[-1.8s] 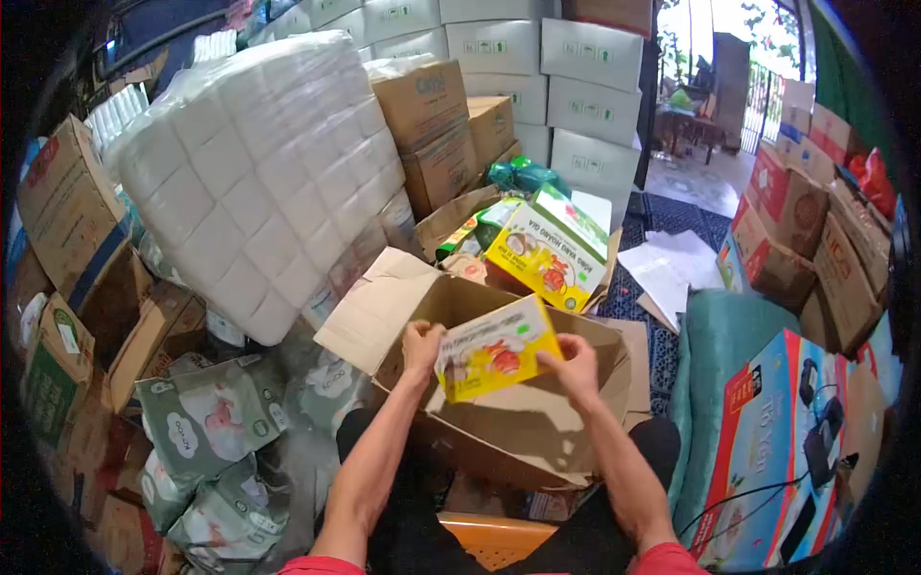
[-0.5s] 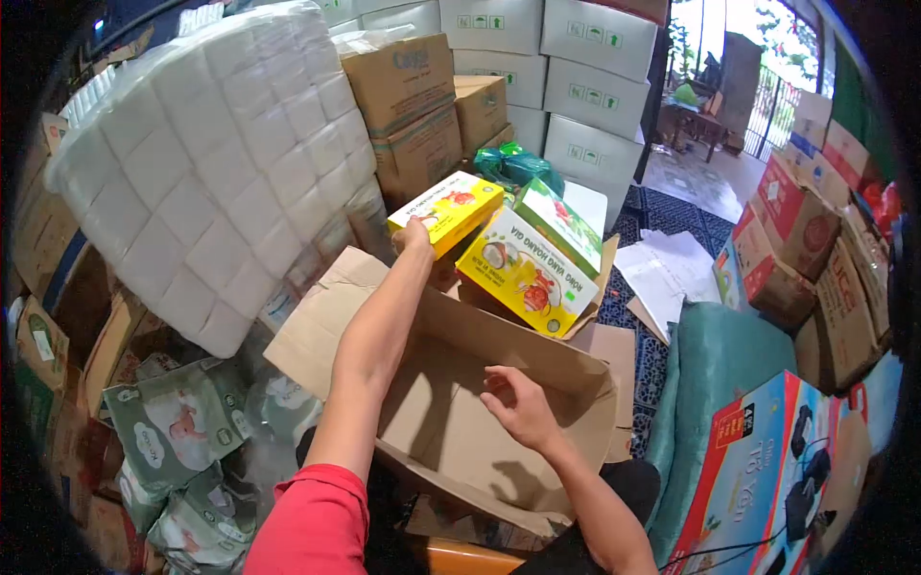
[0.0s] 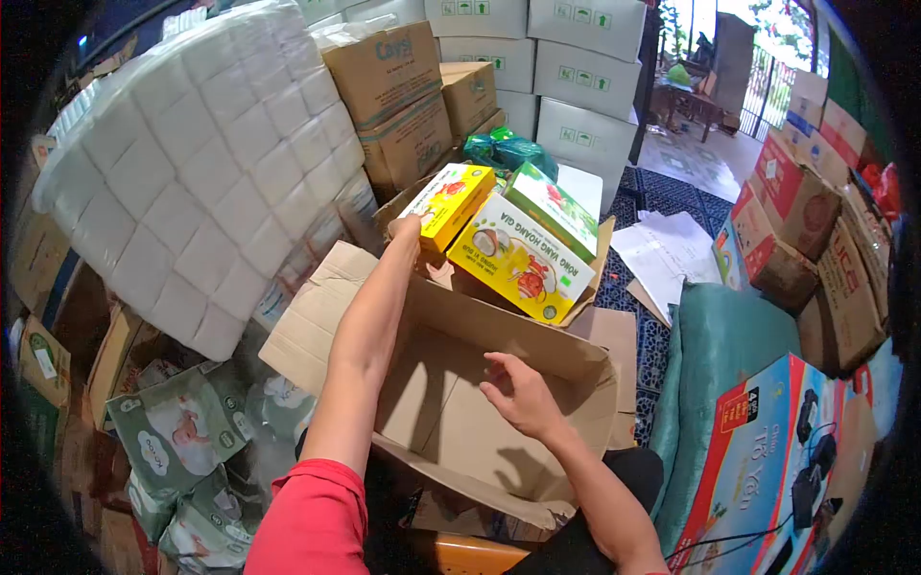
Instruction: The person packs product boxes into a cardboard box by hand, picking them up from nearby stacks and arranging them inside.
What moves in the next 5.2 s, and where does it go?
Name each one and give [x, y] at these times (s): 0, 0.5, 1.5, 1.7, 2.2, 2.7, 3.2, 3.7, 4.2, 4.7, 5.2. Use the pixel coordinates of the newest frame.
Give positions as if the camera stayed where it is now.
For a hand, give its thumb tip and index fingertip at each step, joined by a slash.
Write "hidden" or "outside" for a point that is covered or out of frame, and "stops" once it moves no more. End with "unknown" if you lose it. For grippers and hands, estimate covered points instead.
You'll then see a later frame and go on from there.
left hand: [413, 217]/[411, 223] [478, 447]/[473, 454] outside outside outside outside outside outside outside outside [526, 525]/[525, 513]
right hand: [486, 387]/[491, 358] [465, 412]/[467, 405] [523, 570]/[557, 561] outside [485, 574]/outside [463, 571]/outside outside [467, 570]/outside outside outside [581, 305]/[592, 294]

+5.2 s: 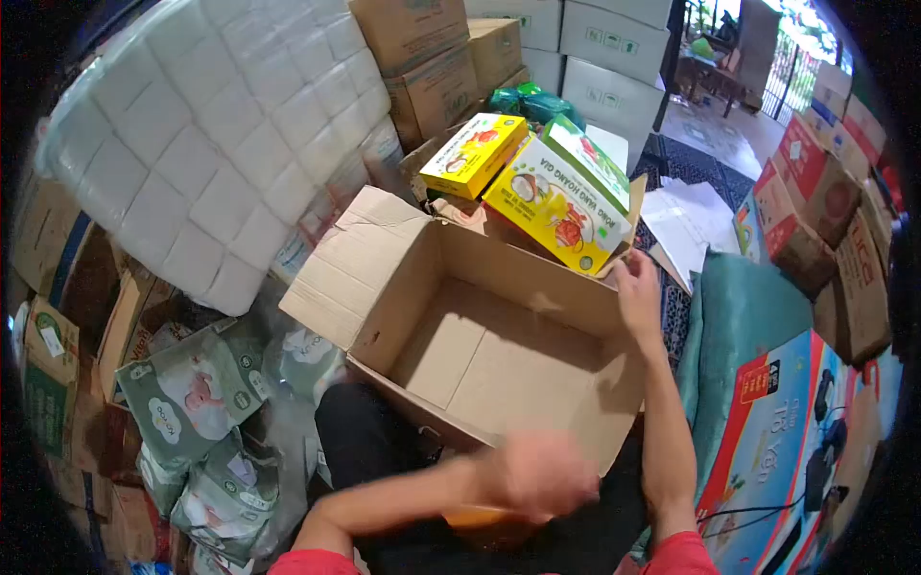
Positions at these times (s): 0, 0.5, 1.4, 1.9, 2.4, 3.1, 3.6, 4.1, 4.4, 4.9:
yellow and white product box: [557, 206] [565, 206] [522, 346] [560, 350] [563, 347] [571, 351] stops
red and white product box: hidden hidden [553, 214] [553, 214] [553, 214] [554, 212] [486, 311] [485, 393] [492, 396] [521, 407]
left hand: [580, 480]/[580, 467] [524, 190]/[506, 166] [492, 331]/[463, 320] [525, 326]/[503, 327] [528, 319]/[510, 314] [513, 190]/[501, 184] [433, 278]/[421, 292] [462, 391]/[448, 389] [471, 394]/[456, 393] [477, 403]/[475, 401]
right hand: [623, 254]/[633, 245] [598, 251]/[618, 235] [550, 335]/[545, 344] [576, 330]/[570, 335] [526, 330]/[526, 327] [584, 242]/[611, 223] [572, 305]/[581, 305] [519, 404]/[536, 396] [526, 409]/[534, 402] [515, 379]/[530, 372]

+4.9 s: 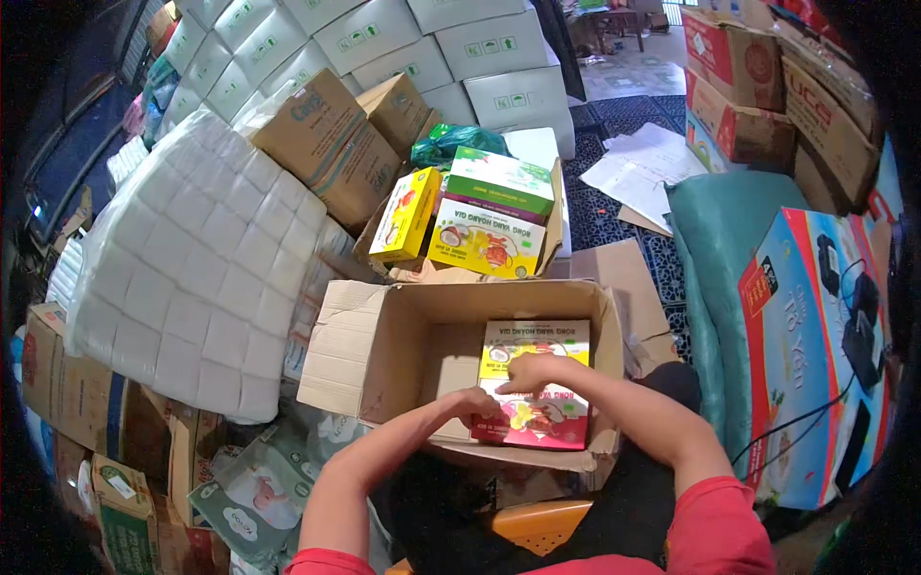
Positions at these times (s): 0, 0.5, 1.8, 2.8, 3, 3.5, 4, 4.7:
yellow and white product box: [486, 240] [487, 240] [404, 337] [439, 374] [448, 376] [443, 385] stops
left hand: [490, 425]/[489, 423] [446, 230]/[431, 227] [348, 340]/[328, 316] [445, 331]/[445, 328] [455, 334]/[455, 329] [462, 338]/[455, 317] [503, 400]/[492, 355] [522, 402]/[519, 395]
right hand: [496, 393]/[515, 382] [507, 237]/[510, 239] [461, 361]/[472, 337] [448, 410]/[457, 413] [446, 411]/[459, 414] [453, 407]/[464, 414] [481, 377]/[495, 350] [501, 323]/[499, 317]

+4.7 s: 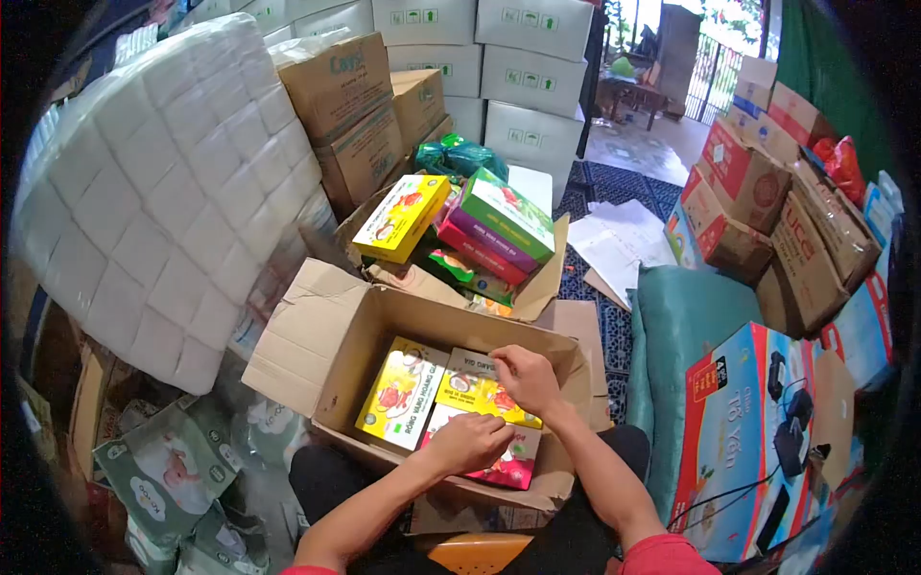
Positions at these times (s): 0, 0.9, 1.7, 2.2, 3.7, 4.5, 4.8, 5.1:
green and white product box: [507, 211] [510, 215] [446, 284] [438, 389] [500, 379] stops
purple and white product box: [492, 240] [492, 240] [492, 240] [492, 240] [492, 240] [506, 231] [496, 239] [479, 261]
left hand: [504, 442]/[504, 435] [477, 193]/[455, 201] [359, 296]/[367, 296] [397, 345]/[377, 354] [460, 354]/[451, 349] [468, 209]/[454, 205] [447, 224]/[438, 220] [410, 283]/[400, 265]
right hand: [500, 362]/[497, 355] [563, 270]/[541, 278] [519, 319]/[517, 288] [477, 401]/[469, 412] [495, 374]/[525, 340] [522, 307]/[530, 290] [532, 291]/[525, 290] [546, 292]/[529, 294]

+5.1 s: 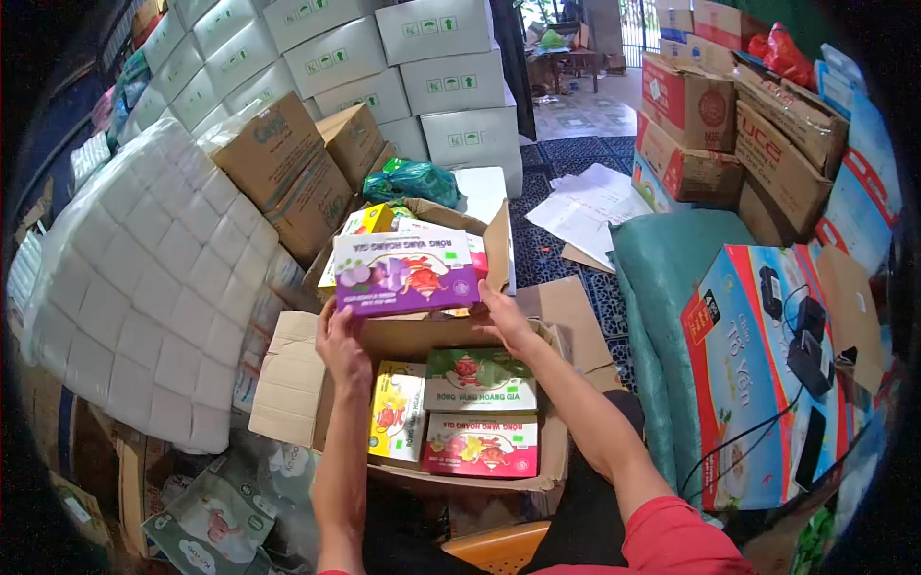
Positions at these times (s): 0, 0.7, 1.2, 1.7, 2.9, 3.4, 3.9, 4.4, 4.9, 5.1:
purple and white product box: [406, 273] [413, 417] [445, 437] [470, 444] [484, 444] stops
red and white product box: [463, 247] [463, 247] [463, 247] [463, 247] [438, 250] [386, 296] [367, 389] [391, 405] stops
left hand: [349, 310]/[340, 296] [351, 379]/[345, 397] [390, 428]/[388, 426] [400, 462]/[419, 451] [405, 244]/[387, 248] [315, 314]/[310, 299] [320, 341]/[322, 327] [368, 351]/[370, 352] [381, 359]/[373, 363] [356, 309]/[353, 317]
right hand: [480, 282]/[474, 288] [450, 408]/[452, 418] [476, 431]/[505, 429] [506, 433]/[521, 420] [471, 293]/[464, 296] [454, 310]/[450, 306] [410, 427]/[408, 436] [409, 442]/[412, 448] [415, 427]/[414, 434] [417, 423]/[416, 429]

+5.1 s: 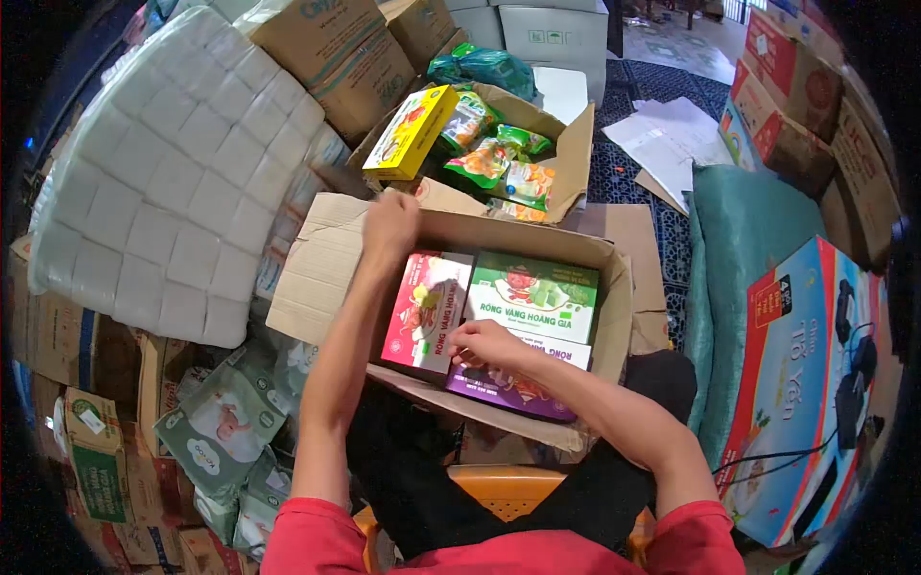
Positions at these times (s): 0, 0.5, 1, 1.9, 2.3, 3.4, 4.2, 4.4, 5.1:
yellow and white product box: [410, 131] [408, 132] [443, 132] [470, 297] [525, 296] [526, 291] [533, 293] [535, 290] [444, 275]
left hand: [402, 195]/[397, 205] [394, 143]/[360, 171] [397, 143]/[396, 147] [423, 281]/[417, 267] [471, 293]/[471, 286] [398, 275]/[402, 267] [483, 297]/[466, 273] [486, 293]/[466, 270] [380, 280]/[369, 254]
right hand: [453, 337]/[450, 343] [455, 319]/[463, 310] [563, 173]/[551, 168] [507, 299]/[527, 303] [558, 279]/[566, 284] [551, 294]/[582, 269] [567, 287]/[595, 288] [564, 288]/[595, 292] [483, 325]/[529, 281]

